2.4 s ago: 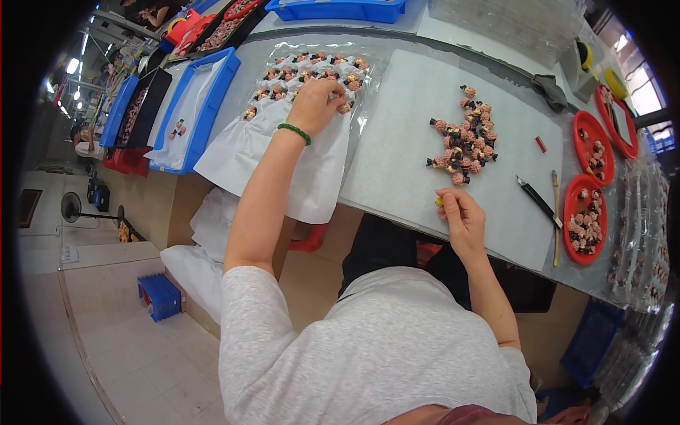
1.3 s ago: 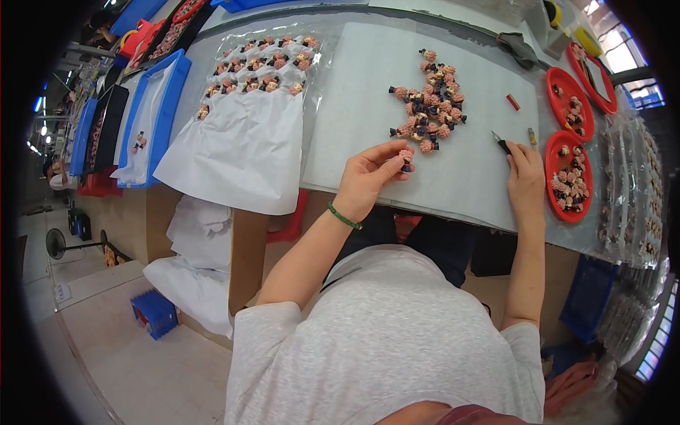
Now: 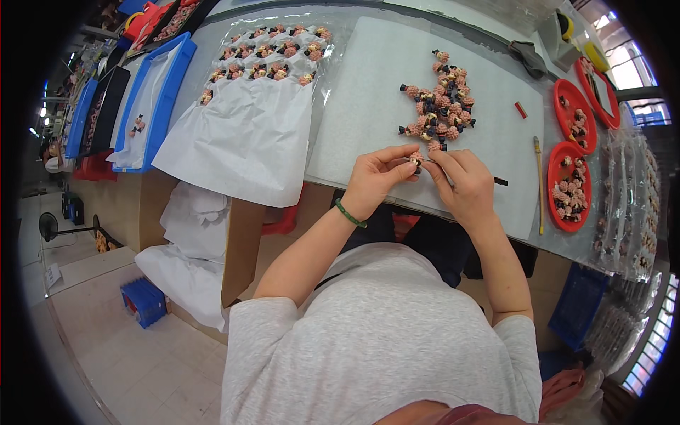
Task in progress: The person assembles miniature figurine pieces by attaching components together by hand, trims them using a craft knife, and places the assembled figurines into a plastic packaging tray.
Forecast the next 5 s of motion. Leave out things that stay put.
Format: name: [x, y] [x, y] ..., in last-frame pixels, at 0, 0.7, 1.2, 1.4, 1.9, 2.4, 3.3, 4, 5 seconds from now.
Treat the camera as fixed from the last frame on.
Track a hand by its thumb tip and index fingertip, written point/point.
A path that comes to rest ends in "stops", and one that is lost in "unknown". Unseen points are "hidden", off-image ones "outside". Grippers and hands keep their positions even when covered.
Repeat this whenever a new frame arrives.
black craft knife: [465, 172] [465, 172] [465, 173] [464, 175] [464, 175] [463, 175] [504, 153] hidden hidden
small red stick: [521, 109] [521, 109] [521, 109] [521, 109] [521, 109] [521, 109] [521, 109] [468, 121] [504, 101]
right hand: [431, 164]/[436, 155] [431, 164]/[436, 156] [430, 165]/[436, 159] [429, 165]/[435, 160] [429, 165]/[435, 160] [430, 164]/[435, 160] [500, 147]/[506, 134] [472, 127]/[470, 117] [508, 107]/[508, 100]

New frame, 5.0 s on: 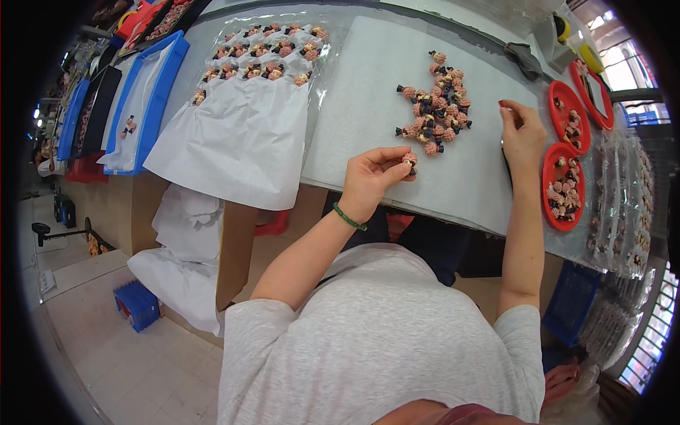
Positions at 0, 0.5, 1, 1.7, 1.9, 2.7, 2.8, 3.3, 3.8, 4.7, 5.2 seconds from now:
black craft knife: hidden hidden [514, 177] [514, 177] [514, 177] [486, 169] [473, 176] [475, 187] [478, 178] [473, 177] [472, 177]
small red stick: [503, 104] [522, 115] stops
pink-haired figurine: [409, 161] [409, 160] [411, 161] [412, 161] [412, 162] [413, 166] [413, 166] [395, 161] [414, 164] [416, 170] [416, 170]
left hand: [408, 166]/[410, 149] [405, 165]/[408, 149] [406, 166]/[410, 148] [409, 169]/[412, 148] [410, 169]/[412, 148] [418, 164]/[423, 156] [431, 165]/[433, 157] [400, 140]/[414, 135] [419, 174]/[423, 149] [418, 179]/[426, 160] [418, 179]/[426, 161]
right hand: [506, 109]/[506, 102] [491, 121]/[497, 108] [483, 156]/[486, 142] [446, 170]/[447, 155] [444, 170]/[445, 154] [491, 170]/[488, 153] [481, 174]/[476, 157] [465, 176]/[462, 159] [448, 170]/[449, 157] [433, 176]/[441, 167] [433, 176]/[440, 169]

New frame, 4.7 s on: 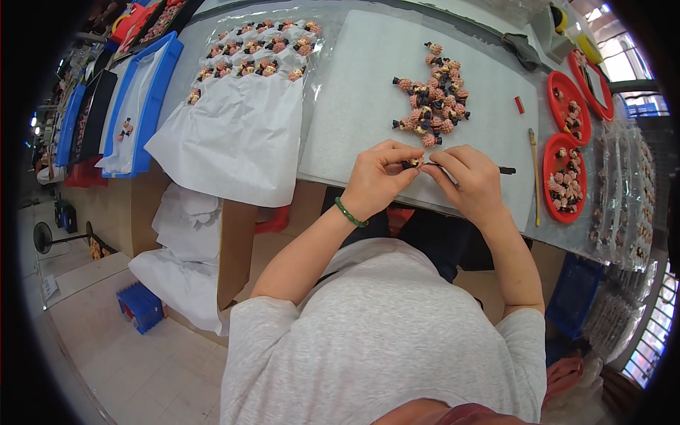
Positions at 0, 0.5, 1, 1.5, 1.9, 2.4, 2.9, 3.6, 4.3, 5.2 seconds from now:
black craft knife: [471, 168] [469, 168] [470, 168] [470, 162] [490, 169] [516, 143] [520, 164] stops
pink-haired figurine: [412, 163] [413, 163] [414, 163] [413, 157] [407, 159] [397, 126] hidden hidden hidden hidden
left hand: [415, 171]/[423, 152] [415, 172]/[423, 153] [417, 171]/[423, 154] [415, 167]/[422, 149] [419, 167]/[423, 150] [398, 136]/[399, 124] [388, 133]/[386, 121] [387, 131]/[386, 122] [387, 135]/[386, 123] [377, 115]/[328, 87]
right hand: [430, 168]/[437, 158] [430, 168]/[437, 161] [431, 168]/[438, 162] [430, 165]/[438, 160] [456, 154]/[460, 143] [511, 140]/[519, 120] [460, 153]/[469, 134] [462, 148]/[468, 132] [460, 150]/[466, 135] [462, 153]/[469, 138]

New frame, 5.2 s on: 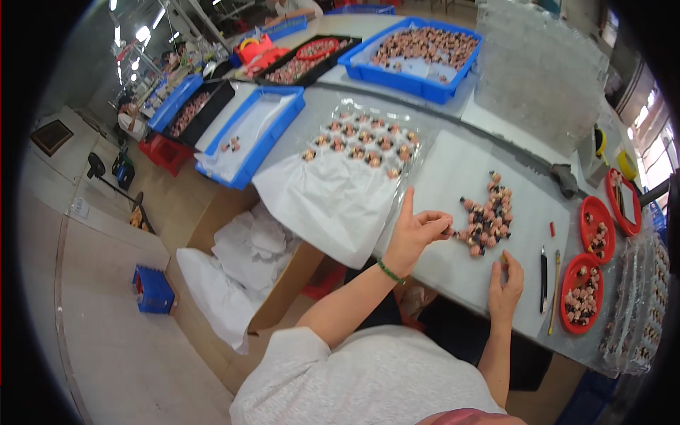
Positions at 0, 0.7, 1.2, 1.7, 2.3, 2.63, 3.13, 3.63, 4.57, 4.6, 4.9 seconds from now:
pink-haired figurine: hidden hidden [445, 236] [323, 147] [324, 159] stops
pink-haired figurine: [495, 176] [495, 176] [495, 176] [495, 176] [495, 176] [495, 176] [495, 176] [495, 176] [467, 230] [465, 233] [461, 245]
left hand: [443, 222]/[413, 191] [437, 213]/[412, 193] [443, 239]/[448, 229] [328, 151]/[326, 143] [325, 160]/[325, 152] [328, 164]/[325, 157] [326, 159]/[324, 159] [381, 197]/[387, 184] [458, 241]/[458, 224] [460, 241]/[460, 225] [456, 242]/[463, 235]
right hand: [498, 265]/[507, 253] [496, 266]/[503, 255] [496, 267]/[503, 256] [498, 266]/[505, 255] [497, 264]/[505, 254] [497, 265]/[504, 255] [496, 266]/[503, 254] [512, 232]/[519, 219] [483, 221]/[475, 214] [481, 227]/[475, 219] [469, 253]/[471, 242]

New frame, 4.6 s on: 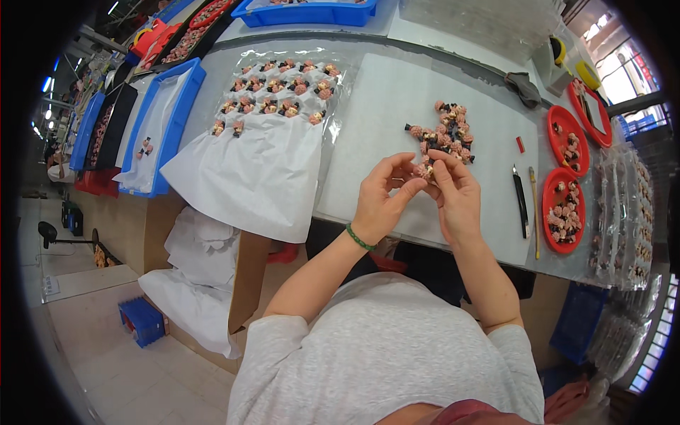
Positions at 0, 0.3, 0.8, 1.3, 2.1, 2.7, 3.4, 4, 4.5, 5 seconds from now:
pink-haired figurine: [423, 170] [420, 185] [421, 188] [397, 191] [230, 126] [231, 129] stops
pink-haired figurine: [414, 130] [414, 130] [414, 130] [414, 130] [414, 130] [414, 130] [415, 130] [408, 180] [429, 187] [424, 183]
left hand: [418, 180]/[414, 160] [414, 183]/[420, 172] [411, 189]/[419, 171] [393, 185]/[399, 171] [236, 125]/[231, 117] [235, 130]/[231, 126] [260, 127]/[256, 114] [397, 174]/[412, 169] [420, 188]/[426, 174] [415, 184]/[423, 170]
right hand: [441, 159]/[431, 150] [432, 192]/[432, 177] [426, 201]/[442, 180] [421, 147]/[422, 134] [411, 212]/[410, 205] [412, 214]/[411, 207] [411, 142]/[410, 129] [409, 187]/[415, 177] [427, 199]/[433, 183] [422, 197]/[442, 175]

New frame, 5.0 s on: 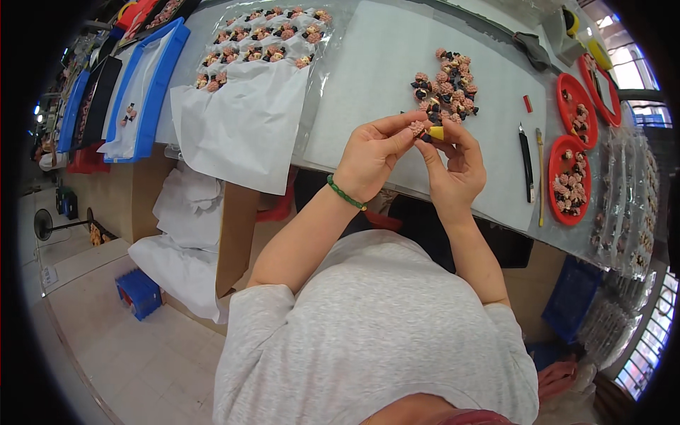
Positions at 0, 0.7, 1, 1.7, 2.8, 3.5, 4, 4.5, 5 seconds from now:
pink-haired figurine: [421, 131] [374, 150] [398, 135] hidden hidden hidden hidden hidden hidden
pink-haired figurine: hidden [404, 122] [411, 109] [414, 124] [426, 149] [432, 152] [427, 151] [427, 151] [433, 145]
left hand: [410, 129]/[420, 115] [377, 115]/[394, 124] [397, 108]/[408, 114] [414, 134]/[423, 131] [427, 135]/[427, 133] [427, 140]/[431, 139] [423, 137]/[427, 141] [421, 140]/[428, 141] [425, 146]/[431, 135]
right hand: [418, 145]/[441, 121] [423, 112]/[420, 103] [426, 124]/[425, 109] [439, 153]/[440, 144] [436, 149]/[435, 140] [440, 152]/[438, 142] [437, 154]/[434, 144] [436, 155]/[433, 144] [437, 155]/[440, 141]

